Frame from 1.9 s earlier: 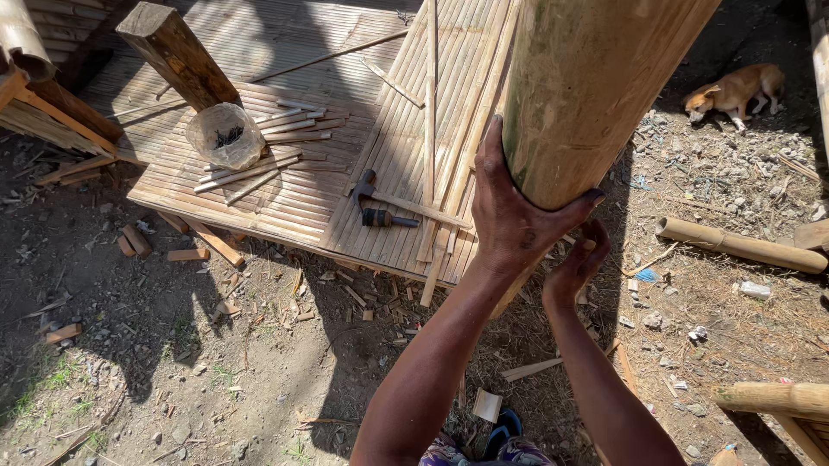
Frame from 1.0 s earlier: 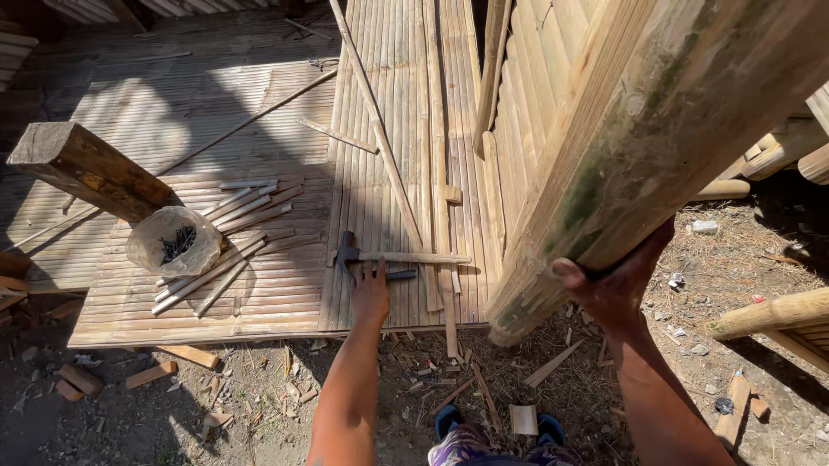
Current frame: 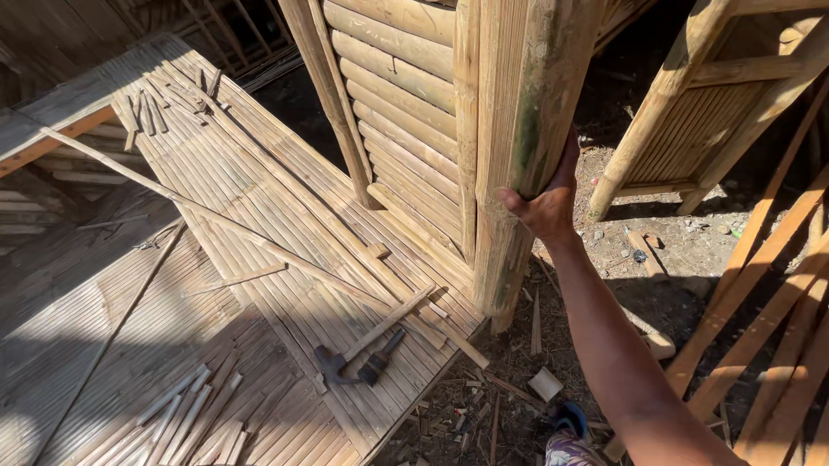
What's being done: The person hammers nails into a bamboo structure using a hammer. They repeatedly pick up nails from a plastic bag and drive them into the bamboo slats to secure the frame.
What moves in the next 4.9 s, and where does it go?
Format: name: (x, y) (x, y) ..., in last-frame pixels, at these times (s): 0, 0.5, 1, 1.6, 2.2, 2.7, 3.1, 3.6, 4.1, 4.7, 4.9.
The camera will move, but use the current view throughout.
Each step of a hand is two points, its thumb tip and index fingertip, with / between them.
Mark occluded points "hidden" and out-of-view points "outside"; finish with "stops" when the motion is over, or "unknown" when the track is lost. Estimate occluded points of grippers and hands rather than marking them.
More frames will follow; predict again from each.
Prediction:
claw hammer with wooden handle: (367, 340) (367, 340) (367, 340) (379, 359) (424, 353) (465, 342) (465, 342) (458, 367) (575, 306) (540, 278) (536, 270)
chisel with black taped handle: (380, 359) (380, 359) (380, 359) (392, 352) (422, 336) (551, 253) (552, 257) (554, 257) (556, 254) (560, 274) (472, 308)
clear plastic bag of nails: (240, 398) (317, 307) (353, 297) stops
left hand: (210, 433)/(193, 425) (342, 333)/(346, 326) (391, 364)/(372, 335) (391, 372)/(389, 346) (426, 354)/(421, 328) (538, 269)/(531, 247) (537, 265)/(522, 244) (540, 263)/(527, 238) (538, 267)/(526, 243) (539, 277)/(537, 264) (462, 314)/(451, 316)
right hand: (499, 193)/(566, 121) (503, 200)/(570, 134) (506, 201)/(570, 138) (493, 205)/(560, 140) (486, 208)/(555, 138) (499, 212)/(541, 122) (592, 293)/(586, 316) (435, 376)/(424, 362) (555, 302)/(560, 290) (517, 279)/(532, 264) (505, 280)/(530, 298)

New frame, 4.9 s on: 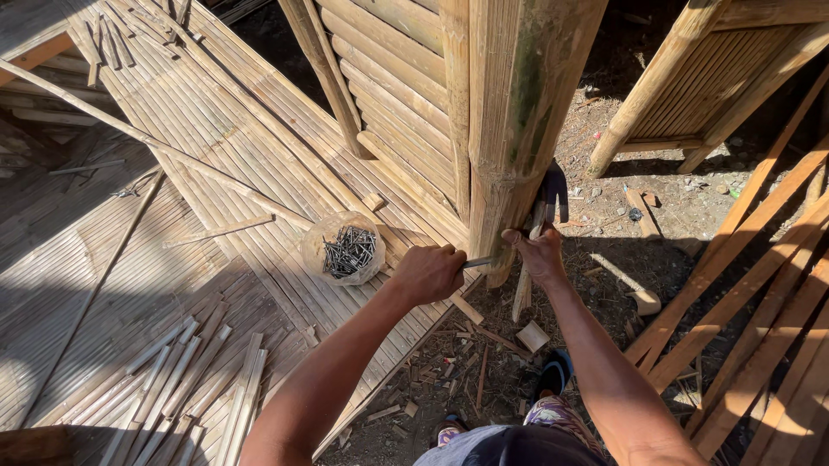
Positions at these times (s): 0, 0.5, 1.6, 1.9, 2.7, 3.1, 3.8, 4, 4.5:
claw hammer with wooden handle: (539, 227) (537, 234) (536, 231) (541, 226) (554, 162) (509, 108) (360, 14) (346, 21) (344, 11)
chisel with black taped handle: (469, 264) (389, 308) (389, 308) (388, 303) (562, 143) (591, 101) (593, 130) (624, 59) (520, 9)
left hand: (459, 270)/(446, 271) (385, 287)/(383, 276) (383, 288)/(378, 280) (389, 326)/(376, 306) (590, 153)/(540, 134) (599, 91)/(543, 87) (540, 138)/(532, 147) (645, 72)/(559, 112) (519, 24)/(498, 28)
right hand: (505, 235)/(529, 255) (509, 236)/(528, 245) (509, 237)/(529, 256) (511, 232)/(519, 238) (526, 184)/(511, 171) (481, 118)/(468, 122) (345, 25)/(333, 13) (332, 34)/(319, 16) (340, 29)/(322, 13)

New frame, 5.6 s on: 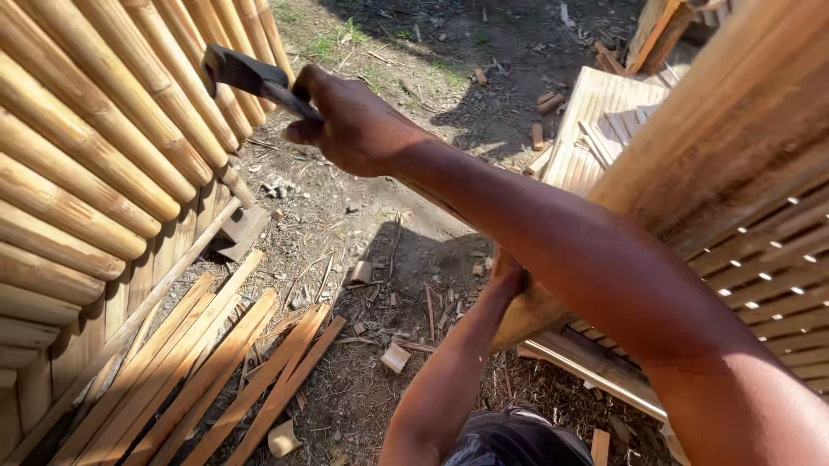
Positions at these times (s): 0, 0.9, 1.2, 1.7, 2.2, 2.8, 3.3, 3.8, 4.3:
claw hammer with wooden handle: (304, 110) (437, 247) (431, 264) (446, 269) (467, 259) (462, 256) (460, 246) (459, 257) (455, 265)
chisel with black taped handle: hidden (421, 311) (391, 307) (406, 288) (448, 299) (457, 298) (460, 304) (462, 289) (448, 299)
left hand: (512, 218)/(530, 217) (418, 311)/(417, 307) (409, 310)/(402, 305) (407, 284)/(406, 287) (442, 305)/(444, 295) (468, 300)/(459, 288) (468, 301)/(460, 288) (461, 281)/(460, 281) (454, 291)/(444, 296)
right hand: (277, 134)/(292, 110) (438, 262)/(434, 254) (426, 279)/(429, 279) (435, 286)/(447, 287) (463, 266)/(466, 258) (462, 257)/(473, 256) (460, 248)/(468, 249) (462, 260)/(471, 260) (450, 271)/(460, 265)

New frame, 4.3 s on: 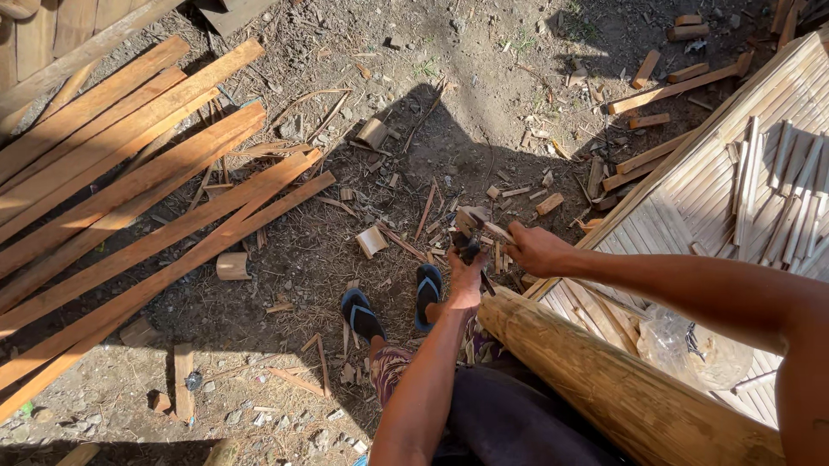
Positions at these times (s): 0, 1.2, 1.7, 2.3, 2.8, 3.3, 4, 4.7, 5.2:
claw hammer with wooden handle: (510, 241) (467, 217) (478, 221) (604, 256) (515, 244) (489, 241) (499, 251) (505, 252) (496, 217)
chisel with black taped handle: (471, 256) (483, 268) (484, 268) (632, 290) stops
small metal nail: hidden hidden hidden (480, 266) (497, 288) (503, 291) (505, 295) (507, 292) hidden
left hand: (483, 251)/(466, 245) (483, 273)/(482, 261) (483, 267)/(487, 262) (485, 269)/(488, 261) (489, 279)/(495, 276) (495, 283)/(500, 279) (497, 283)/(502, 280) (496, 281)/(503, 277) (513, 311)/(490, 288)
right hand: (502, 247)/(516, 242) (472, 224)/(474, 223) (471, 243)/(482, 225) (604, 269)/(610, 260) (517, 247)/(520, 250) (492, 250)/(506, 251) (501, 253)/(511, 253) (504, 253)/(519, 252) (504, 236)/(516, 233)

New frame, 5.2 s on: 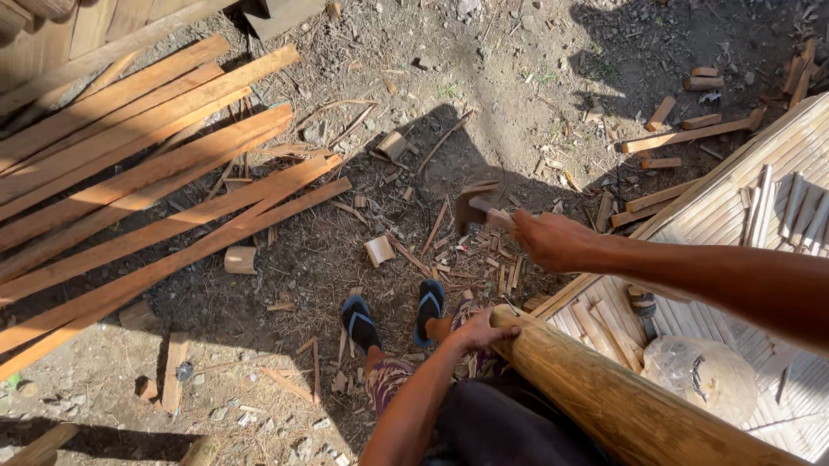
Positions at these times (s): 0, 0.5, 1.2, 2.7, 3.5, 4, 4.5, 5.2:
claw hammer with wooden handle: (516, 225) (520, 199) (515, 239) (538, 256) (529, 213) (552, 279) (448, 196) (542, 334)
left hand: (520, 322)/(498, 299) (520, 334)/(501, 307) (521, 330)/(498, 305) (518, 337)/(495, 309) (520, 340)/(496, 306) (521, 338)/(498, 306) (537, 369)/(537, 321) (530, 355)/(535, 325)
right hand: (523, 244)/(534, 243) (519, 228)/(527, 233) (517, 248)/(529, 255) (527, 253)/(537, 261) (529, 221)/(532, 227) (551, 274)/(563, 276) (442, 203)/(444, 203) (529, 353)/(533, 346)

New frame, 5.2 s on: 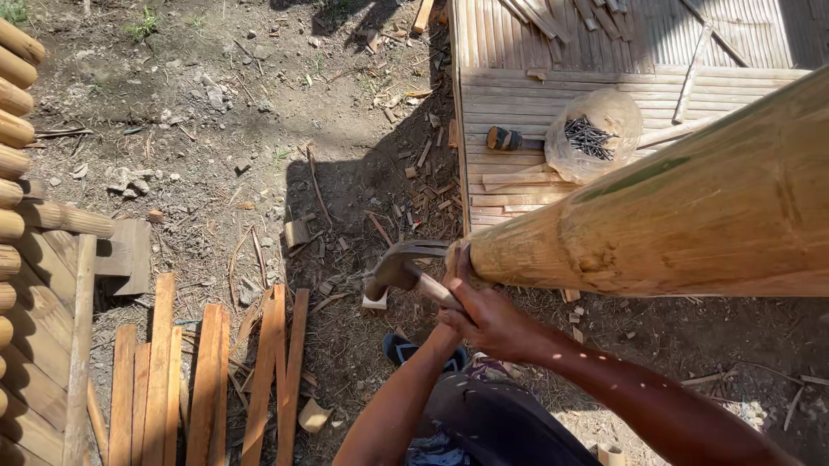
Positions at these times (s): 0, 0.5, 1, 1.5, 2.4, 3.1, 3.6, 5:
claw hammer with wooden handle: (438, 293) (476, 291) (450, 318) (439, 381) (452, 434) (444, 352) (433, 390) (438, 391)
chisel with black taped handle: (514, 141) (514, 141) (519, 142) (419, 174) (504, 329) (505, 327) (501, 354) (526, 337)
left hand: (492, 276)/(476, 251) (424, 247)/(409, 226) (516, 158)/(508, 124) (421, 161)/(422, 153) (494, 336)/(516, 334) (494, 338)/(511, 332) (476, 351)/(509, 350) (512, 339)/(524, 327)
right hand: (440, 317)/(445, 303) (471, 306)/(475, 292) (435, 316)/(452, 309) (431, 378)/(441, 376) (447, 422)/(445, 421) (440, 356)/(463, 363) (429, 382)/(433, 382) (435, 380)/(433, 379)

